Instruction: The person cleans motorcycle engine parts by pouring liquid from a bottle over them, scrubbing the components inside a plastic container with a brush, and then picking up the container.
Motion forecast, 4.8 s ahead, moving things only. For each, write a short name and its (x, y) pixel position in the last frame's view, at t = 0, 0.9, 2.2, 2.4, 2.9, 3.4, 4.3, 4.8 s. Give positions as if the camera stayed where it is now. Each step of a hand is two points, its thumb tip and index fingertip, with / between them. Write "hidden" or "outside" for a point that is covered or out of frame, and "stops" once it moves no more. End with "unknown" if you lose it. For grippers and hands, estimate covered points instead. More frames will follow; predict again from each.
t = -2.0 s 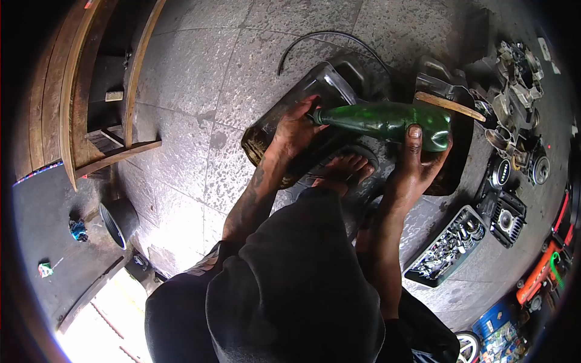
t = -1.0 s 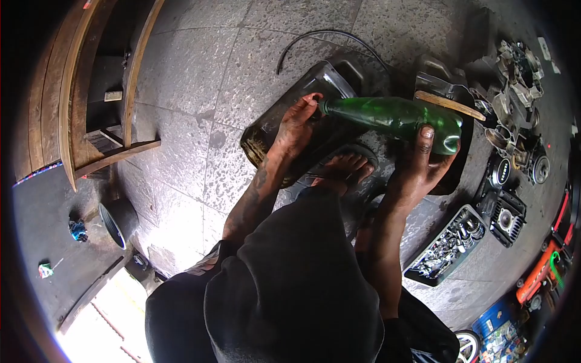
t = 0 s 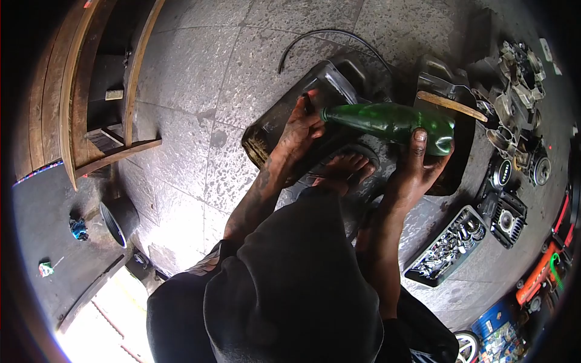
green plastic bottle: (390, 123) (392, 124) (393, 123) (398, 122) (397, 125) (394, 137) (443, 157) (439, 143)
small dark metal engine part: (310, 107) (313, 101) (312, 106) (312, 113) (310, 111) (312, 92) (317, 39) (473, 268)
left hand: (315, 104)/(320, 95) (321, 108)/(320, 97) (309, 99)/(316, 111) (307, 95)/(318, 105) (324, 111)/(324, 104) (309, 112)/(312, 103) (316, 45)/(313, 21) (468, 268)/(477, 270)
right hand: (420, 132)/(440, 125) (423, 132)/(443, 127) (423, 135)/(441, 130) (428, 137)/(447, 133) (430, 139)/(443, 133) (421, 145)/(423, 141) (459, 171)/(439, 159) (443, 147)/(434, 141)

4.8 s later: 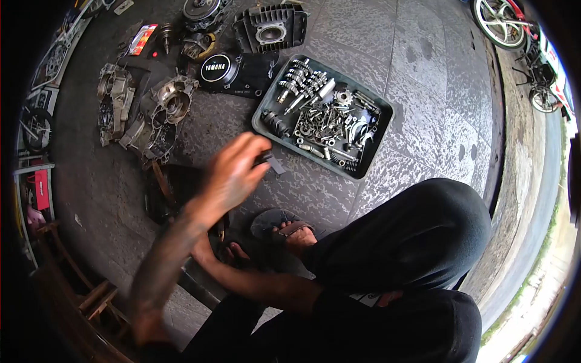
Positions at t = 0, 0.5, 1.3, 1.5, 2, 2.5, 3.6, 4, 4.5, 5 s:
green plastic bottle: (170, 242) (168, 238) (168, 244) (159, 271) (119, 237) (134, 229) stops
small dark metal engine part: (263, 158) (302, 123) hidden hidden hidden hidden hidden hidden hidden hidden
black rubber hose: (163, 244) (163, 244) (163, 244) (163, 244) (163, 244) (163, 244) (156, 278) (165, 179) (194, 173) (190, 174)
left hand: (266, 167)/(263, 149) (302, 128)/(303, 116) (137, 291)/(128, 283) (163, 281)/(149, 270) (125, 238)/(118, 240) (146, 241)/(135, 236) (150, 313)/(149, 315) (153, 227)/(156, 225) (183, 209)/(175, 203) (190, 205)/(182, 204)
right hand: (175, 228)/(185, 214) (179, 224)/(188, 212) (179, 220)/(181, 223) (165, 240)/(167, 245) (157, 241)/(161, 237) (168, 250)/(170, 246) (155, 262)/(146, 256) (169, 192)/(175, 187) (204, 186)/(205, 180) (206, 194)/(193, 175)

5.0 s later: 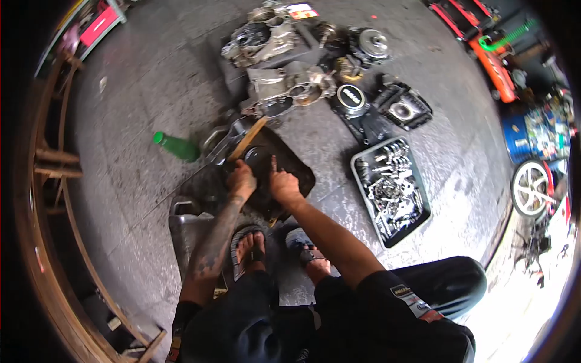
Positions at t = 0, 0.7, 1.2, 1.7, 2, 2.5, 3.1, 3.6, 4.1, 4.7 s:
black rubber hose: (258, 150) (269, 158) (268, 164) (265, 171) (290, 175) (304, 182) (322, 176) (310, 170) (319, 174) (315, 174)
left hand: (249, 175)/(241, 167) (257, 186)/(250, 186) (251, 173)/(248, 166) (263, 169)/(258, 164) (268, 171)/(264, 168) (263, 171)/(262, 166) (252, 176)/(249, 170) (241, 165)/(238, 162) (270, 170)/(268, 171) (265, 183)/(265, 173)
right hand: (275, 179)/(277, 155) (250, 165)/(255, 169) (254, 170)/(263, 166) (281, 170)/(287, 167) (316, 179)/(319, 176) (333, 190)/(330, 184) (301, 199)/(304, 199) (294, 186)/(295, 186) stops

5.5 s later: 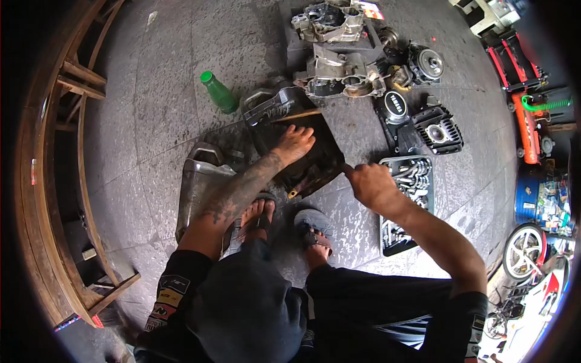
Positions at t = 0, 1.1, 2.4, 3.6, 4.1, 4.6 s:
black rubber hose: (338, 166) (328, 177) hidden hidden hidden (294, 161)
left hand: (309, 144)/(309, 140) (299, 145)/(300, 141) (306, 153)/(312, 144) (282, 143)/(282, 136) (287, 161)/(289, 158) (286, 153)/(283, 154)
right hand: (357, 179)/(351, 170) (350, 194)/(332, 176) (341, 176)/(342, 176) (299, 158)/(303, 154) (292, 174)/(294, 171) (300, 164)/(303, 166)

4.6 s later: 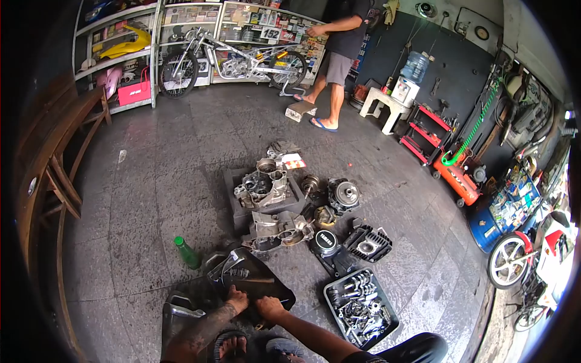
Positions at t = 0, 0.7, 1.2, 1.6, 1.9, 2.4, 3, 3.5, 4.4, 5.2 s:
black rubber hose: (254, 303) (264, 303) (299, 303) (275, 304) (282, 310) (272, 306) (270, 310) (268, 314) (269, 311) (261, 302)
left hand: (246, 299)/(244, 299) (241, 289)/(240, 288) (265, 303)/(265, 301) (256, 295)/(255, 293) (255, 292)/(253, 291) (248, 288)/(244, 288) (232, 278)/(235, 282) (241, 285)/(245, 283) (234, 274)/(239, 275) (252, 294)/(254, 294)
right hand: (259, 305)/(262, 306) (275, 311)/(283, 312) (275, 312)/(277, 311) (287, 311)/(285, 309) (297, 314)/(291, 313) (293, 319)/(290, 318) (270, 322)/(272, 321) (284, 319)/(285, 320) (285, 319)/(281, 316) (264, 306)/(265, 306)

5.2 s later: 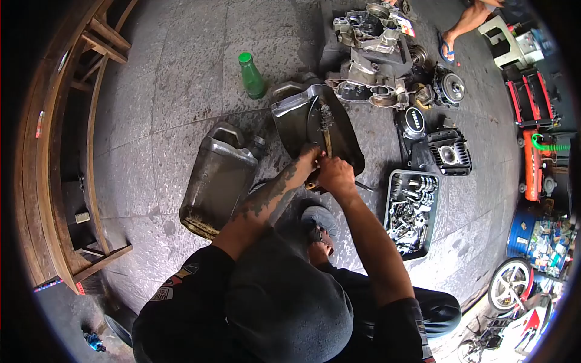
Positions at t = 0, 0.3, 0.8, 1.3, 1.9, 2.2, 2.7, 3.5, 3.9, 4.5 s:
black rubber hose: (322, 159) (328, 171) (331, 176) (316, 156) (329, 176) (324, 180) (329, 167) (321, 164) (323, 178) (337, 172)
left hand: (315, 145)/(317, 146) (313, 131)/(315, 132) (302, 123)/(303, 124) (315, 144)/(321, 149) (314, 126)/(320, 133) (308, 121)/(314, 128) (313, 130)/(315, 133) (312, 135)/(315, 140) (311, 125)/(315, 133) (306, 123)/(310, 128)
right hand: (325, 165)/(325, 165) (339, 188)/(331, 174) (348, 195)/(337, 174) (318, 162)/(320, 164) (340, 202)/(329, 180) (340, 209)/(328, 184) (344, 183)/(337, 169) (325, 178)/(325, 167) (341, 198)/(336, 184) (353, 190)/(345, 174)

